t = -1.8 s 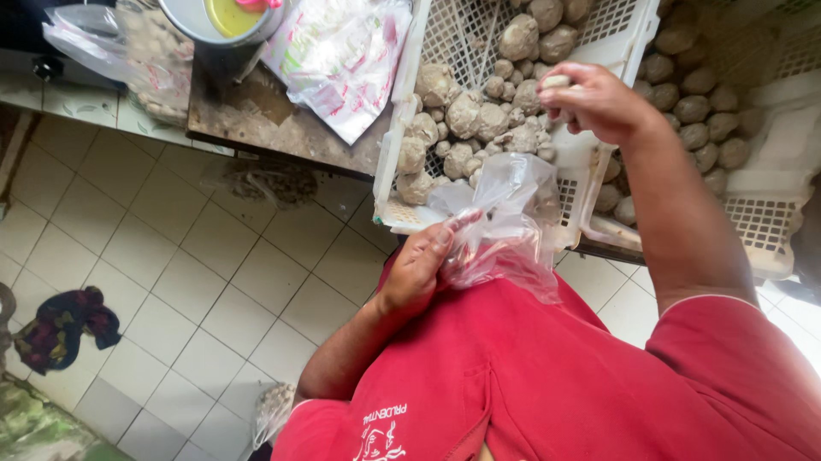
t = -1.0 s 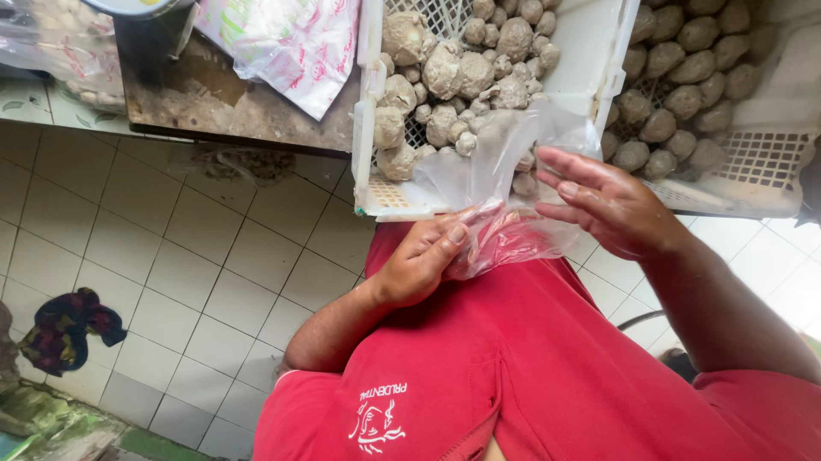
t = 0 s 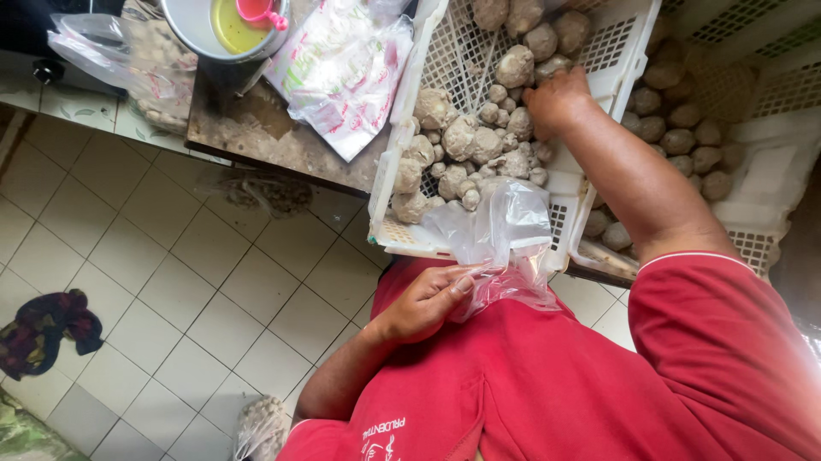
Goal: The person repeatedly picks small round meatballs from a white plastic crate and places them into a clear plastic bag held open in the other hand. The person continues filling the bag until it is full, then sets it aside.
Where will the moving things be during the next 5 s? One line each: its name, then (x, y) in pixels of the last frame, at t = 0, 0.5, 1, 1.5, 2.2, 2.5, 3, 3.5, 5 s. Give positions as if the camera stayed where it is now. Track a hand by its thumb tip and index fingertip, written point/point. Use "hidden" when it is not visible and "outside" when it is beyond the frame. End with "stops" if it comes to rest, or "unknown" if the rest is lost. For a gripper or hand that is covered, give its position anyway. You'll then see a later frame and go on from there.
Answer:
clear plastic bag: (500, 243) (498, 247) (503, 244) (501, 243) (516, 252) (510, 251) (505, 226) (503, 229) (504, 242)
handful of small meatballs: hidden hidden hidden (571, 132) (579, 194) (601, 250) (521, 256) (527, 256) hidden
left hand: (468, 282)/(497, 271) (463, 283)/(496, 273) (470, 278)/(501, 270) (468, 279)/(500, 268) (466, 269)/(496, 260) (466, 258)/(495, 234) (466, 259)/(494, 237) (464, 263)/(492, 243) (473, 285)/(503, 279)
right hand: (546, 128)/(534, 98) (550, 130)/(536, 112) (548, 140)/(541, 137) (583, 122)/(559, 105) (606, 178)/(588, 153) (640, 221)/(594, 216) (553, 227)/(511, 221) (563, 222)/(530, 226) (502, 125)/(477, 101)

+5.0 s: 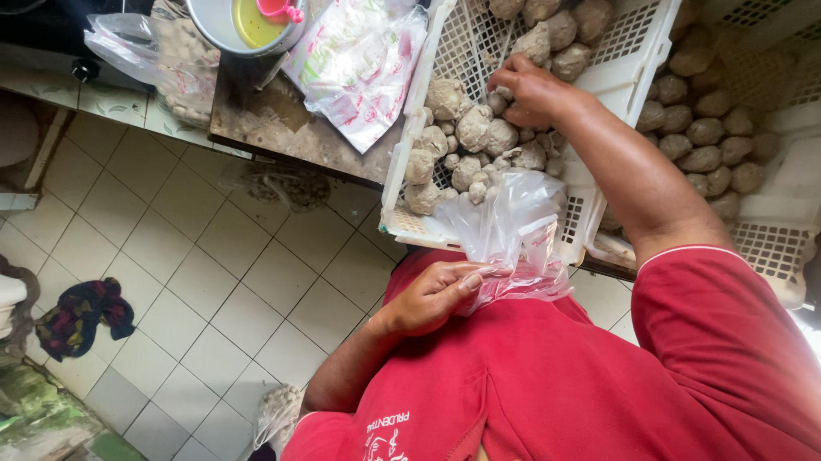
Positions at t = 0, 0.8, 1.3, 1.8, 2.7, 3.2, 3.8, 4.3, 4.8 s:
handful of small meatballs: hidden (518, 75) (540, 78) hidden hidden hidden (615, 159) (628, 217) (540, 271)
left hand: (477, 279)/(508, 275) (478, 279)/(509, 275) (475, 277)/(507, 273) (474, 279)/(505, 275) (470, 277)/(502, 271) (475, 279)/(506, 273) (472, 275)/(503, 267) (464, 259)/(495, 250) (468, 252)/(498, 230)
right hand: (514, 118)/(490, 93) (507, 88)/(503, 70) (520, 86)/(524, 78) (591, 82)/(573, 77) (585, 136)/(571, 134) (560, 145)/(562, 149) (651, 150)/(618, 134) (642, 224)/(635, 198) (569, 271)/(533, 239)

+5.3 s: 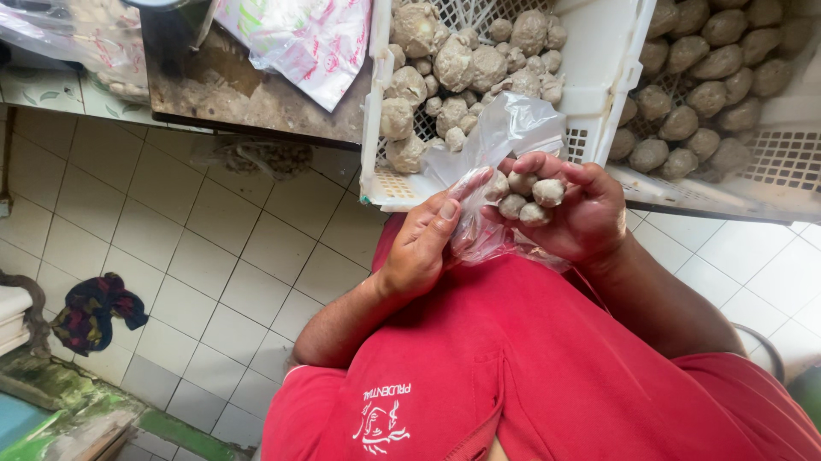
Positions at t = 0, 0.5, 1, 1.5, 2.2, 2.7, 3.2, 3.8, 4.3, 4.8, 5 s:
clear plastic bag: (500, 156) (497, 157) (511, 178) (506, 166) (505, 156) (509, 160) (506, 166) stops
left hand: (455, 203)/(488, 175) (459, 204)/(494, 177) (475, 235)/(509, 233) (490, 254)/(501, 249) (492, 241)/(505, 238) (491, 241)/(505, 240) (486, 242)/(500, 242) (487, 239)/(502, 240) (485, 238)/(500, 241) (480, 238)/(499, 235) (485, 241)/(502, 240)
right hand: (575, 164)/(521, 164) (567, 160)/(509, 158) (594, 184)/(565, 172) (514, 18)/outside (477, 31)/(458, 10) (464, 7)/outside (462, 11)/outside outside (441, 52)/(407, 51) outside outside

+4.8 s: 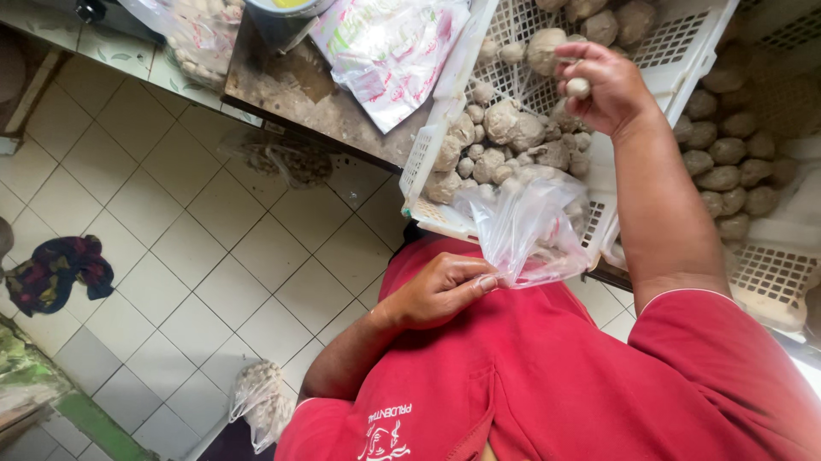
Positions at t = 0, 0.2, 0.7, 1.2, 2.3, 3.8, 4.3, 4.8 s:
handful of small meatballs: (577, 85) (564, 71) hidden hidden hidden (585, 186) (593, 288) (539, 256)
left hand: (491, 282)/(507, 284) (494, 286)/(506, 289) (494, 284)/(505, 287) (493, 285)/(508, 286) (493, 281)/(506, 285) (493, 273)/(512, 284) (486, 250)/(515, 227) (487, 256)/(516, 237)
right hand: (562, 70)/(549, 57) (551, 61)/(551, 57) (525, 104)/(521, 85) (478, 98)/(466, 76) (447, 79)/(451, 48) (630, 153)/(591, 127) (637, 234)/(579, 229) (566, 221)/(545, 222)

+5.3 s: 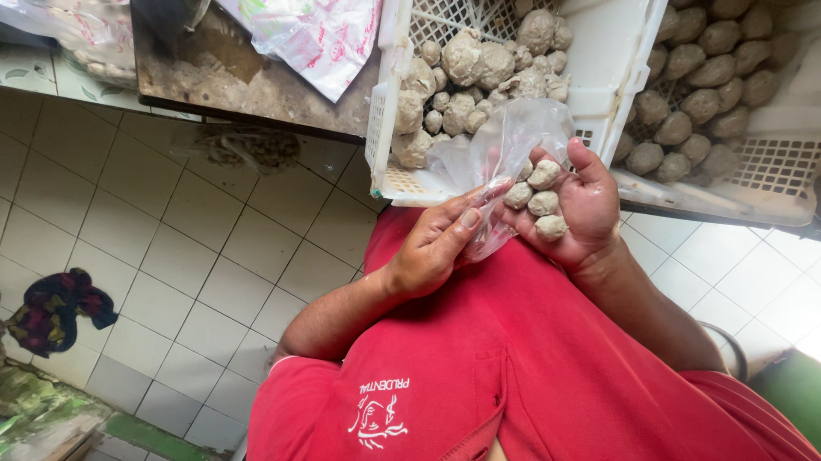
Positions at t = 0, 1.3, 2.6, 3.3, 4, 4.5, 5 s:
left hand: (477, 215)/(508, 183) (486, 243)/(487, 252) (477, 241)/(484, 252) (472, 235)/(483, 244) (475, 236)/(486, 247) (480, 233)/(489, 248) (478, 230)/(488, 248)
right hand: (575, 143)/(538, 152) (555, 29)/(511, 25) outside outside (465, 70)/(447, 62) (434, 53)/(416, 39) (404, 26)/(384, 7)

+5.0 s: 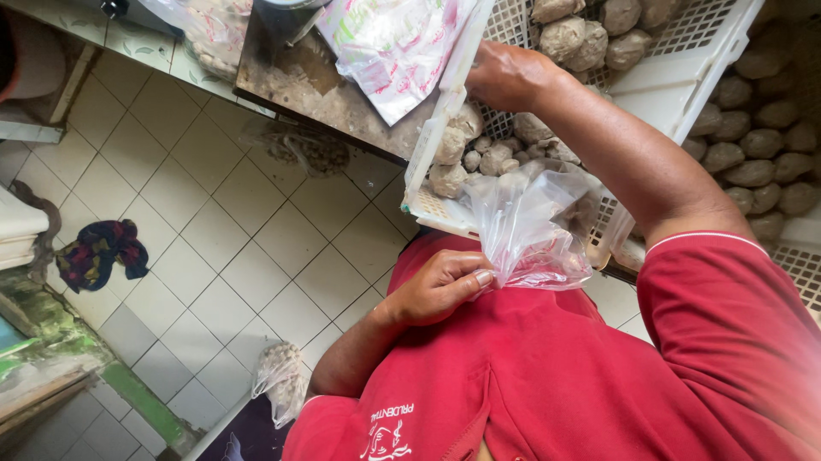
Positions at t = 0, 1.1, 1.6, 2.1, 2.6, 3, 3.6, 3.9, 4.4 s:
clear plastic bag: (534, 228) (520, 230) (520, 231) (518, 235) (520, 230) (522, 231) (530, 221) stops
handful of small meatballs: hidden (489, 47) (508, 134) (494, 121) (590, 106) (624, 196) hidden hidden hidden
left hand: (488, 276)/(494, 293) (489, 278)/(497, 291) (492, 280)/(501, 290) (493, 281)/(499, 296) (486, 278)/(492, 295) (475, 251)/(505, 242) (503, 261)/(539, 251) (505, 289)/(515, 298) (505, 284)/(509, 293)
right hand: (466, 85)/(452, 66) (481, 59)/(481, 30) (487, 143)/(490, 128) (493, 139)/(490, 114) (615, 90)/(587, 64) (695, 195)/(640, 149) (544, 233)/(523, 225) (607, 224)/(587, 218) (572, 79)/(610, 33)

